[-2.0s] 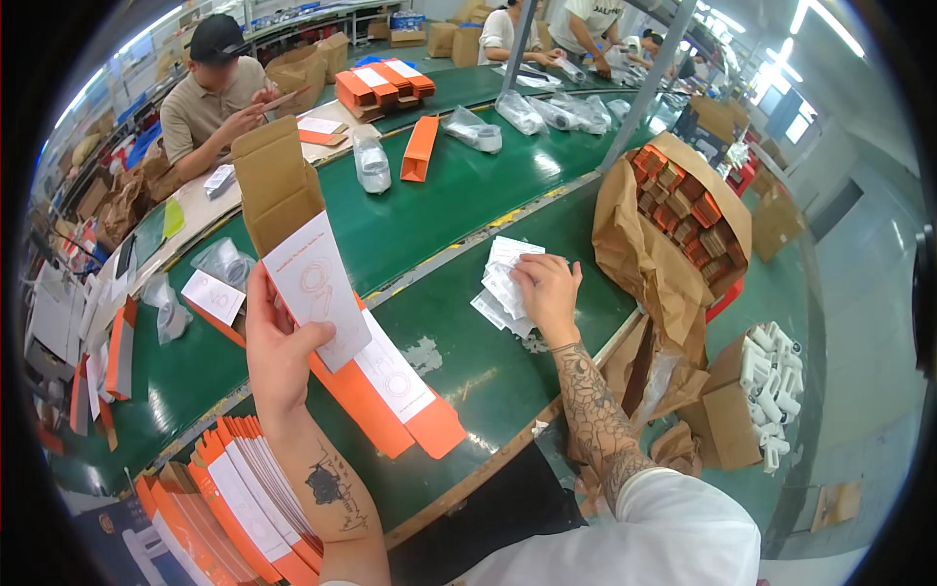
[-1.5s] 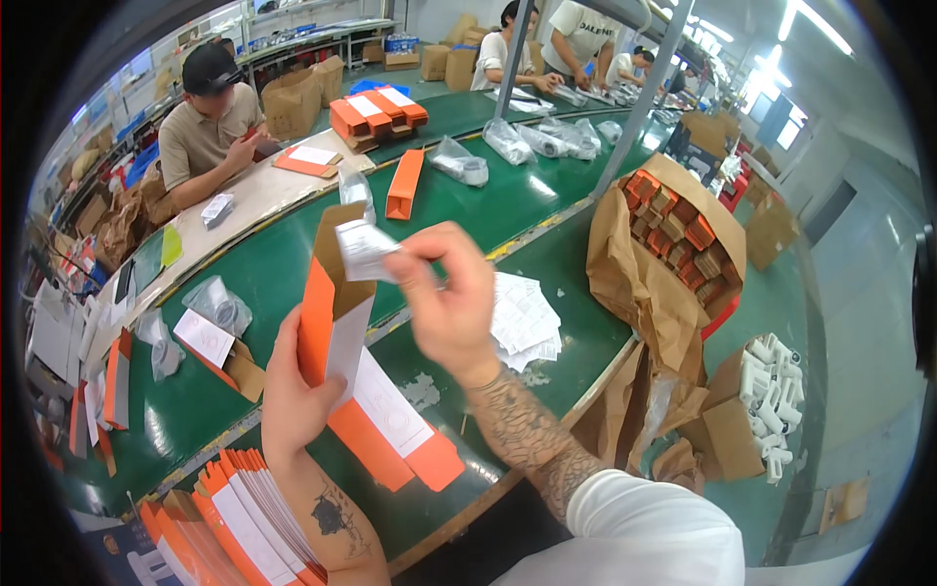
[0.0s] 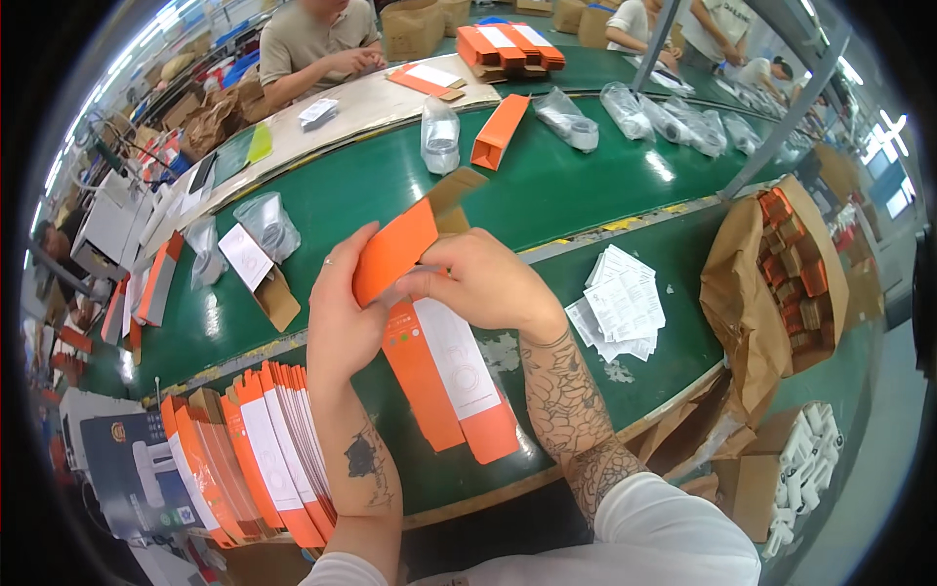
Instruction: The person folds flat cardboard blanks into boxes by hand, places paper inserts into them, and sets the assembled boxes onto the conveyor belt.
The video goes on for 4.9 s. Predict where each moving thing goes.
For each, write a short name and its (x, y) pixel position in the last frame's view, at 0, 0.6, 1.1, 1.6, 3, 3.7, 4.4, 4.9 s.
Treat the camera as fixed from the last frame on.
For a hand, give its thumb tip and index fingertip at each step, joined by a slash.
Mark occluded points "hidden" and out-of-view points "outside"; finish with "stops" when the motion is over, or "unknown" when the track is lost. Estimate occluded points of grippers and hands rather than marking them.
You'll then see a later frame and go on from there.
orange and white cardboard box: (410, 242) (527, 127) (537, 90) (433, 217) (373, 217) (403, 239) (380, 254) (393, 187)
left hand: (394, 287)/(375, 231) (424, 289)/(410, 243) (447, 303)/(433, 257) (457, 285)/(428, 244) (454, 312)/(440, 262) (460, 321)/(445, 278) (460, 324)/(446, 282) (462, 314)/(445, 267)
right hand: (411, 287)/(413, 278) (590, 157)/(580, 152) (627, 147)/(609, 128) (474, 205)/(470, 199) (440, 216)/(441, 206) (455, 215)/(455, 204) (416, 240)/(425, 230) (448, 210)/(453, 205)

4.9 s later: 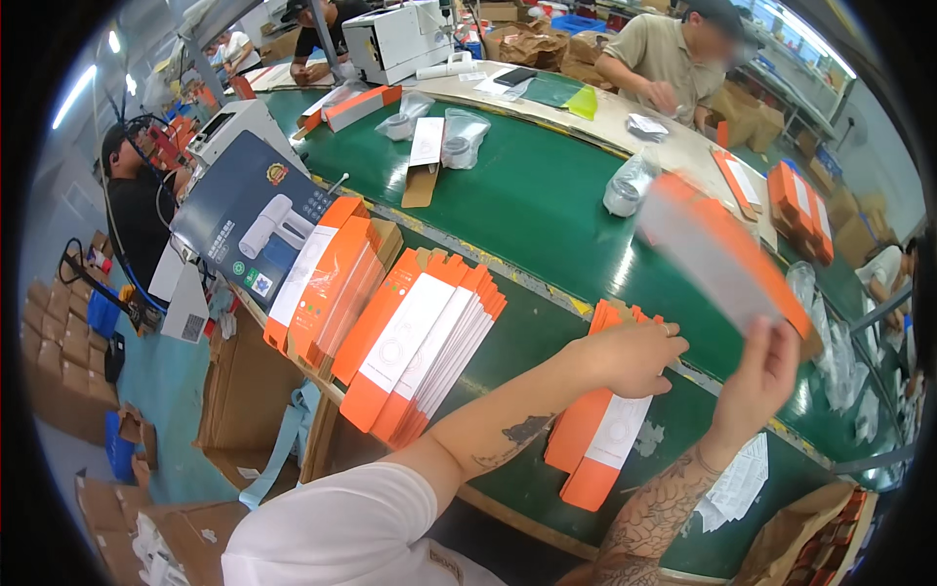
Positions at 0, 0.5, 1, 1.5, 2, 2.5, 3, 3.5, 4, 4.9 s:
orange and white cardboard box: (722, 264) (666, 309) (750, 283) (709, 326) (759, 276) (699, 309) (804, 317) (758, 340) (759, 325) (821, 392)
orange and white cardboard box: (603, 418) (603, 418) (603, 418) (603, 418) (603, 418) (603, 418) (603, 418) (603, 418) (603, 418) (664, 335)
left hand: (663, 385)/(681, 343) (645, 398)/(657, 363) (642, 367)/(659, 336) (640, 363)/(658, 333) (664, 374)/(677, 345) (665, 381)/(678, 353) (650, 373)/(666, 342) (636, 365)/(653, 333) (605, 349)/(617, 297) (640, 243)/(632, 201)
right hand: (742, 319)/(742, 316) (716, 325)/(717, 319) (737, 304)/(741, 298) (707, 310)/(710, 307) (780, 345)/(780, 338) (762, 339)/(763, 331) (809, 374)/(809, 365) (755, 352)/(758, 350) (738, 345)/(752, 348) (698, 320)/(716, 283)

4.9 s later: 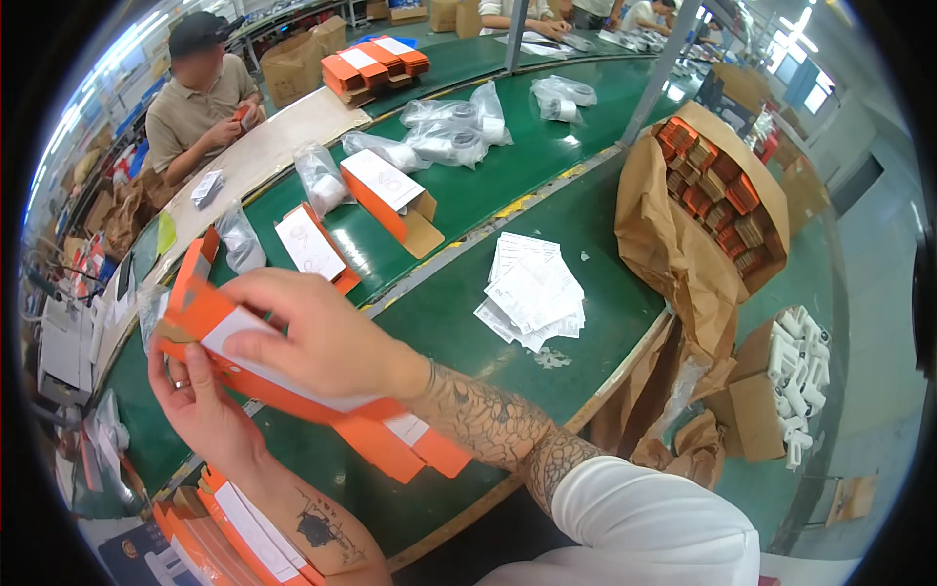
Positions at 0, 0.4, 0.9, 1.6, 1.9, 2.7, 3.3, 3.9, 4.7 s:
orange and white cardboard box: (278, 359) (196, 373) (239, 354) (264, 344) (256, 345) (255, 353) (279, 353) (199, 334) (296, 298)
white paper insert: hidden hidden hidden hidden hidden hidden (426, 366) (421, 281) (419, 212)
left hand: (189, 350)/(167, 328) (152, 383)/(149, 355) (178, 396)/(157, 315) (229, 382)/(213, 328) (254, 350)/(194, 289) (265, 350)/(223, 278) (238, 306)/(271, 277) (256, 354)/(223, 293) (318, 355)/(288, 290)
right hand: (238, 349)/(223, 301) (214, 400)/(201, 349) (251, 341)/(219, 274) (274, 337)/(254, 334) (281, 330)/(249, 307) (283, 315)/(250, 284) (302, 314)/(269, 278) (472, 239)/(478, 208) (434, 226)/(449, 228)

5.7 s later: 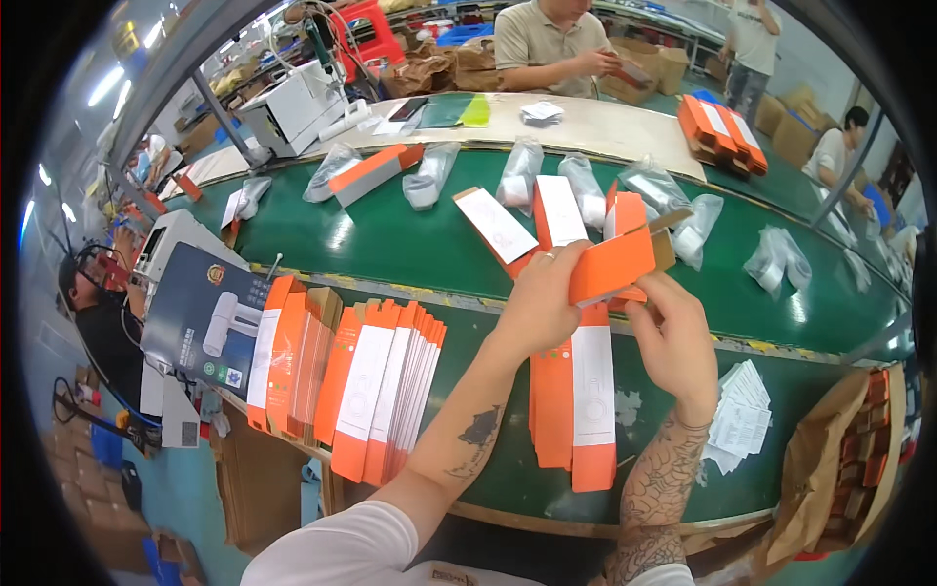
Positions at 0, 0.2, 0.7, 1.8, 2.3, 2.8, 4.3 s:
orange and white cardboard box: (618, 264) (620, 273) (599, 228) (734, 250) stops
orange and white cardboard box: (574, 388) (574, 388) (574, 388) (574, 388) (587, 410) (612, 391) (700, 304)
left hand: (570, 299)/(582, 244) (566, 296)/(587, 244) (555, 241)/(518, 188) (582, 349)/(581, 309) (596, 313)/(586, 274) (594, 280)/(575, 260) (599, 293)/(590, 213)
right hand: (631, 302)/(626, 277) (599, 309)/(602, 291) (617, 290)/(627, 246) (614, 328)/(628, 331) (600, 347)/(612, 333) (632, 302)/(633, 299) (652, 289)/(654, 234)

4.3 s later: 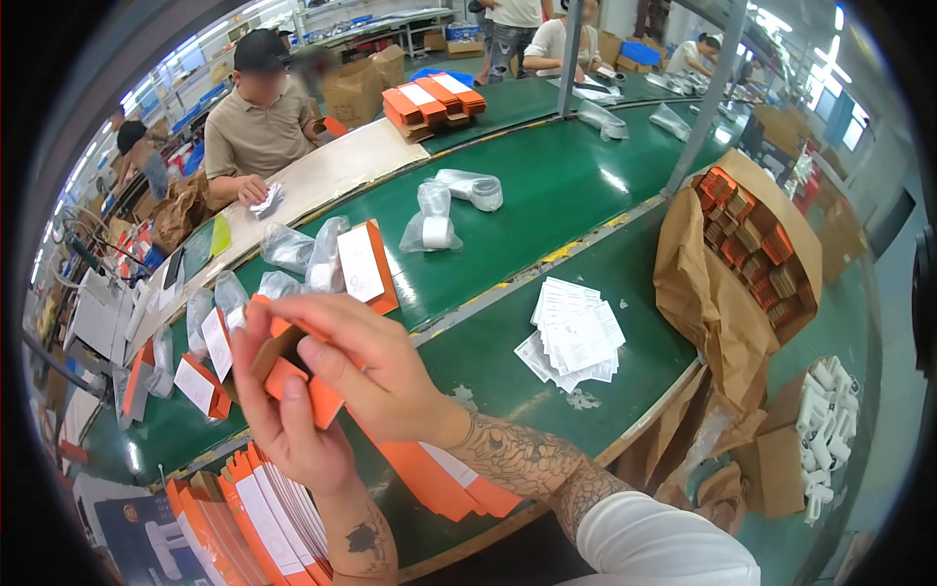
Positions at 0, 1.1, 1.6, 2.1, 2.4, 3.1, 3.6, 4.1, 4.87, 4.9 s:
orange and white cardboard box: (297, 366) (326, 361) (340, 346) (356, 330) (366, 310) (324, 325) (355, 318) (374, 304) (390, 251) (405, 237)
white paper insert: hidden hidden hidden hidden (591, 329) (574, 326) (532, 266) (395, 280) hidden hidden
left hand: (280, 385)/(243, 325) (310, 372)/(255, 310) (321, 363)/(262, 299) (316, 355)/(267, 294) (294, 340)/(324, 310) (364, 382)/(334, 306) (380, 374)/(356, 307) (372, 373)/(348, 307) (365, 334)/(325, 288) (367, 340)/(329, 295)
right hand: (318, 349)/(289, 305) (330, 358)/(308, 336) (327, 343)/(307, 298) (334, 328)/(315, 301) (326, 363)/(313, 340) (576, 334)/(581, 322) (550, 242)/(557, 240) (415, 274)/(405, 266) (440, 258)/(437, 261) (450, 244)/(447, 245)

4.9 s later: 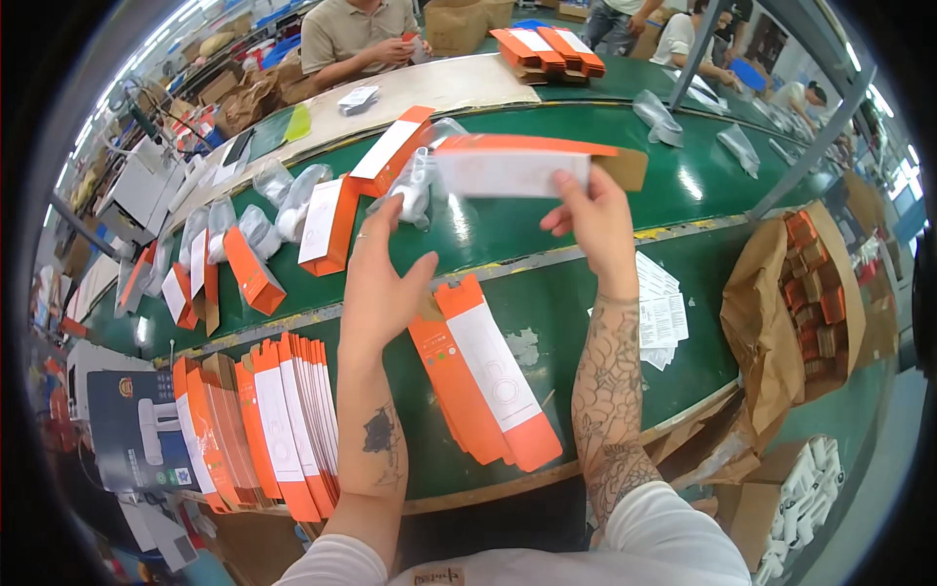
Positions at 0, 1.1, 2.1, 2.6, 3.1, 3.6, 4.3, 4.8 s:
orange and white cardboard box: (527, 166) (614, 183) stops
orange and white cardboard box: (480, 374) (464, 283) (457, 269) (435, 265) (442, 277) (459, 271) (474, 280) (475, 253)
left hand: (433, 261)/(404, 205) (392, 237)/(375, 213) (360, 311)/(298, 188) (389, 253)/(360, 185) (420, 284)/(413, 238) (447, 277)/(405, 180) (474, 283)/(394, 180) (449, 253)/(441, 189)
right hand: (547, 188)/(541, 188) (431, 252)/(433, 224) (460, 261)/(472, 160) (461, 252)/(435, 196) (465, 271)/(442, 250) (467, 263)/(447, 215) (481, 260)/(478, 198) (532, 196)/(501, 147)

